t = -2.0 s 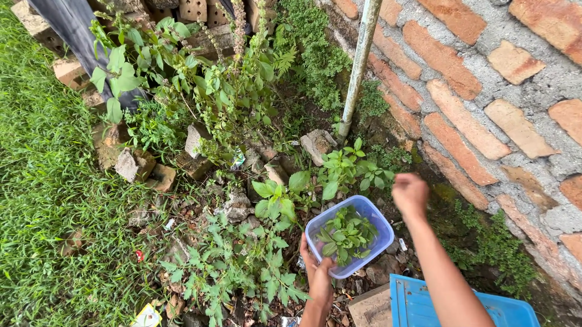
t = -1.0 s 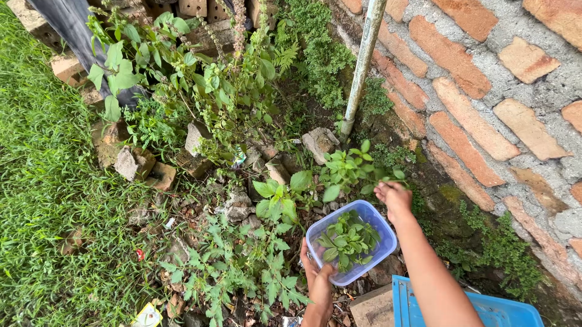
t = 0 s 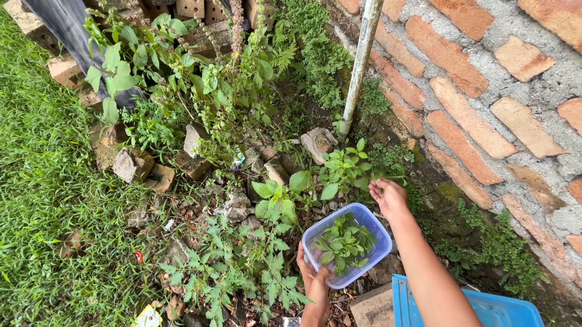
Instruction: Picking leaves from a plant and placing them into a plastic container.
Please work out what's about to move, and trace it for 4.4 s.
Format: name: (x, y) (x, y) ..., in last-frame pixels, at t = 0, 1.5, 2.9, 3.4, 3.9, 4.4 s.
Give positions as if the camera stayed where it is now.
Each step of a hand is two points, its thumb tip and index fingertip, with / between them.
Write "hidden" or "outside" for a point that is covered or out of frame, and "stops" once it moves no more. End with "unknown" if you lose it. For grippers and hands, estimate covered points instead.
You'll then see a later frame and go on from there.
right hand: (379, 181)/(376, 178) (370, 165)/(371, 182) (371, 164)/(372, 184) (382, 155)/(378, 174) (373, 183)/(374, 177) (378, 192)/(375, 189)

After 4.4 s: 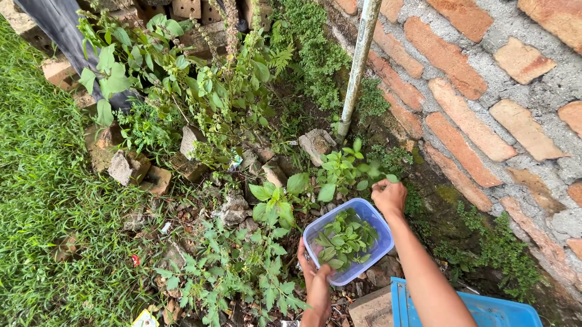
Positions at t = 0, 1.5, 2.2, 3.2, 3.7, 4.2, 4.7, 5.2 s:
left hand: (333, 271)/(302, 237) (325, 269)/(296, 236) (327, 268)/(297, 234) (324, 271)/(294, 238) (324, 273)/(293, 238) (323, 277)/(295, 238) stops
right hand: (378, 192)/(376, 189) (376, 169)/(372, 175) (359, 169)/(354, 170) (351, 215)/(348, 212) (327, 153)/(323, 149) (359, 192)/(358, 183) (368, 182)/(362, 189) (360, 199)/(362, 192)

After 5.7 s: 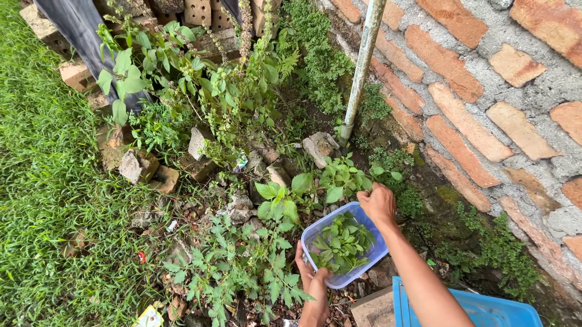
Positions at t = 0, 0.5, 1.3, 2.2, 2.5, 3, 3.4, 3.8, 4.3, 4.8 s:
right hand: (367, 195)/(370, 202) (367, 195)/(367, 204) (361, 209)/(362, 210) (364, 207)/(355, 203) (365, 208)/(362, 206) (354, 224)/(351, 217) (356, 203)/(357, 200) (356, 211)/(360, 213) (343, 231)/(346, 234) (331, 181)/(331, 165)

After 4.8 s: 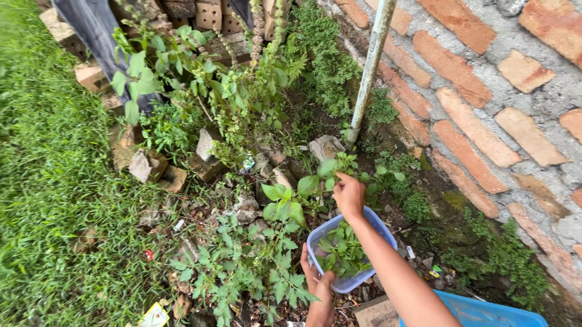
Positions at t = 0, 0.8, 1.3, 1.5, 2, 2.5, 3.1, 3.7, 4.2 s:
translucent blue plastic container: (350, 249) (343, 255) (344, 254) (341, 254) (337, 262) (336, 260) stops
left hand: (334, 281)/(306, 242) (328, 285)/(304, 256) (329, 286)/(298, 253) (327, 288)/(295, 252) (323, 294)/(294, 255) (321, 293)/(292, 256) (322, 291)/(294, 255) (321, 291)/(293, 253) (322, 286)/(291, 252)
right hand: (338, 186)/(338, 170) (345, 210)/(342, 206) (341, 249)/(336, 247) (341, 256)/(342, 256) (325, 186)/(340, 175) (330, 184)/(335, 186) (344, 197)/(345, 187) (342, 197)/(340, 170) (333, 236)/(315, 211)

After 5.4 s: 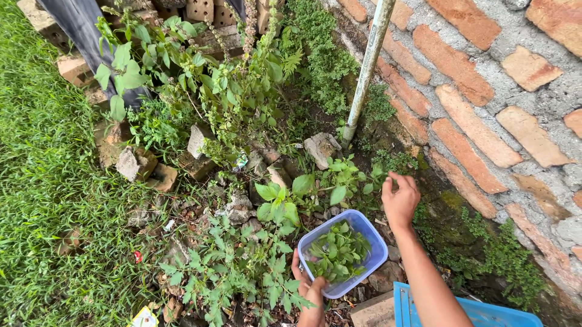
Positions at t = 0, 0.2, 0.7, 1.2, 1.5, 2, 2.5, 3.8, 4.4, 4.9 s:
translucent blue plastic container: (343, 253) (344, 255) (344, 249) (337, 251) (336, 255) (338, 256) (337, 254) (388, 260) (240, 187) (262, 183)
left hand: (325, 286)/(297, 248) (326, 287)/(297, 249) (327, 280)/(298, 244) (319, 283)/(292, 248) (319, 285)/(292, 251) (319, 285)/(292, 255) (319, 285)/(291, 252) (353, 295)/(326, 237) (217, 218)/(183, 182) (236, 213)/(208, 179)
right hand: (390, 180)/(395, 167) (393, 188)/(392, 188) (365, 181)/(362, 176) (342, 203)/(348, 190) (344, 208)/(348, 195) (344, 200)/(345, 195) (342, 198)/(341, 193) (370, 264)/(365, 259) (262, 71)/(263, 59) (291, 89)/(287, 96)

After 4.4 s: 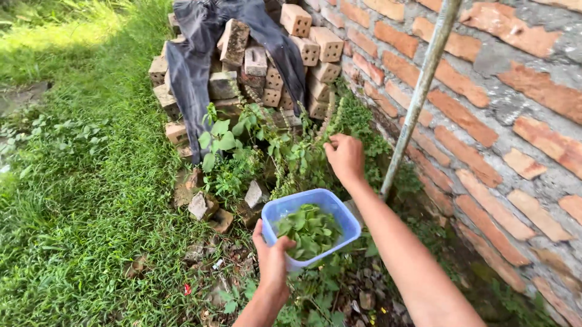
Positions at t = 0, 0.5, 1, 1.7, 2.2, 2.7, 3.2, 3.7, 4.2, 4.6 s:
translucent blue plastic container: (310, 227) (325, 227) (317, 223) (313, 227) (320, 225) (322, 224) (322, 224) (322, 224) (315, 224) (309, 224)
left hand: (294, 247)/(264, 219) (304, 248)/(279, 220) (297, 244)/(271, 219) (292, 250)/(267, 223) (298, 248)/(274, 222) (299, 247)/(275, 221) (300, 249)/(276, 221) (302, 247)/(277, 220) (296, 248)/(271, 220) (288, 248)/(265, 222)
right hand: (329, 145)/(330, 138) (350, 160)/(346, 164) (337, 159)/(343, 134) (327, 165)/(328, 151) (327, 171)/(325, 156) (332, 166)/(335, 154) (332, 168)/(337, 151) (331, 163)/(336, 149) (327, 181)/(342, 152) (307, 168)/(319, 150)

